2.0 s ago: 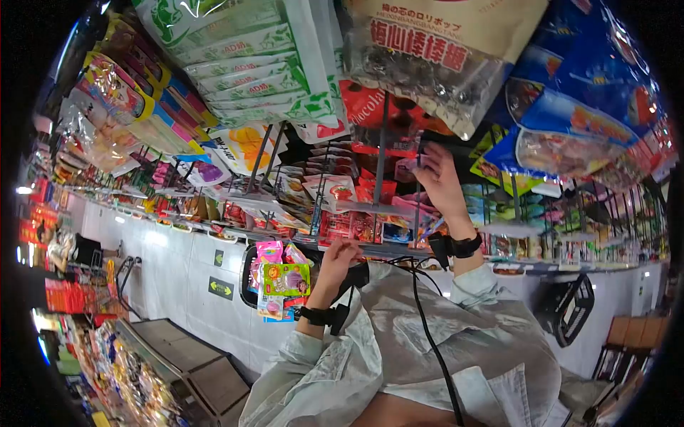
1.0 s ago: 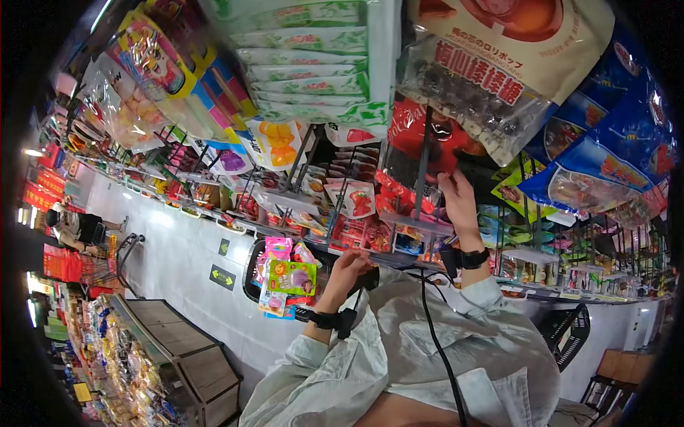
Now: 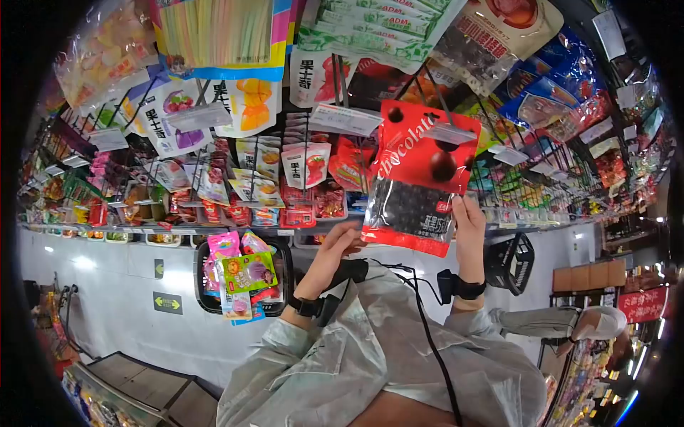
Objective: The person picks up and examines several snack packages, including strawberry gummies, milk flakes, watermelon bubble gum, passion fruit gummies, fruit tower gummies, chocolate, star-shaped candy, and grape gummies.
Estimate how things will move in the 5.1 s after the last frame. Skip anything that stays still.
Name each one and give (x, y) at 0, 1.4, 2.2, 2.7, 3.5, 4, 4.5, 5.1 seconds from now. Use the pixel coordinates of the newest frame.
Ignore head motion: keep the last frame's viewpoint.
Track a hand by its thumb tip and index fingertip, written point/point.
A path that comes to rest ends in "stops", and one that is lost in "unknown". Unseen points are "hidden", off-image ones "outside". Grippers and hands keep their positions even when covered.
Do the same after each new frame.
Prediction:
red chocolate bag: (420, 177) (411, 318) (329, 399) (277, 396) (200, 352) (135, 333) (118, 349) (153, 367)
left hand: (351, 235)/(358, 231) (395, 334)/(384, 325) (323, 398)/(318, 390) (278, 398)/(270, 392) (193, 370)/(195, 364) (128, 338)/(133, 338) (126, 356)/(140, 351) (162, 377)/(179, 369)
right hand: (456, 198)/(452, 210) (429, 296)/(427, 291) (351, 383)/(346, 381) (284, 381)/(277, 381) (213, 334)/(208, 328) (158, 351)/(160, 340) (154, 361)/(151, 343) (171, 366)/(169, 352)

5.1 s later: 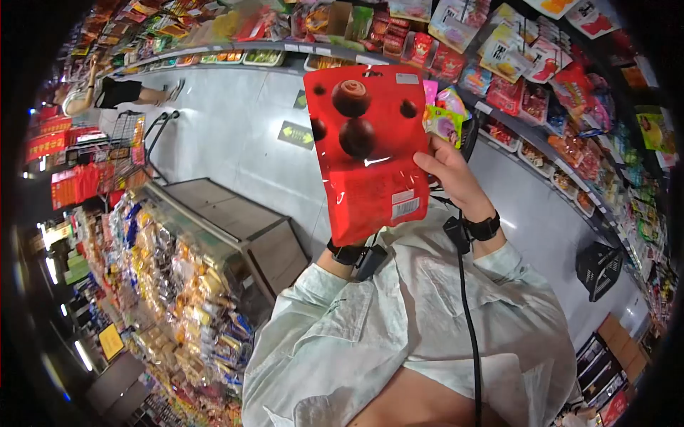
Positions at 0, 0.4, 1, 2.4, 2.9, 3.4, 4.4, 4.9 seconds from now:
red chocolate bag: (369, 149) (407, 129) (392, 122) (353, 94) (415, 116) stops
left hand: (369, 170)/(403, 168) (376, 197)/(394, 180) (299, 226)/(314, 206) (349, 111)/(354, 105) (372, 101)/(362, 97) (344, 127)/(350, 126) (324, 158)/(333, 160) (375, 196)/(380, 199)
right hand: (416, 152)/(408, 138) (462, 157)/(455, 141) (371, 225)/(371, 202) (358, 142)/(365, 116) (415, 135)/(424, 121) (390, 124)/(392, 112) (357, 223)/(369, 211) (397, 271)/(411, 259)

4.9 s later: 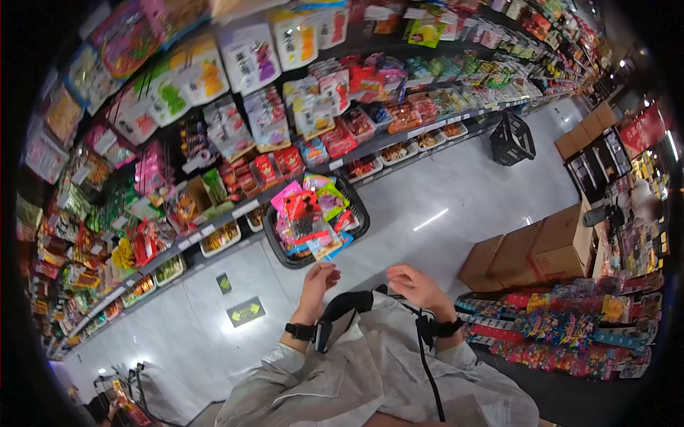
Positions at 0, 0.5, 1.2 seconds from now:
left hand: (329, 269)/(334, 268) (445, 263)/(445, 264) (458, 182)/(459, 187)
right hand: (392, 287)/(390, 274) (467, 269)/(465, 260) (483, 205)/(481, 199)

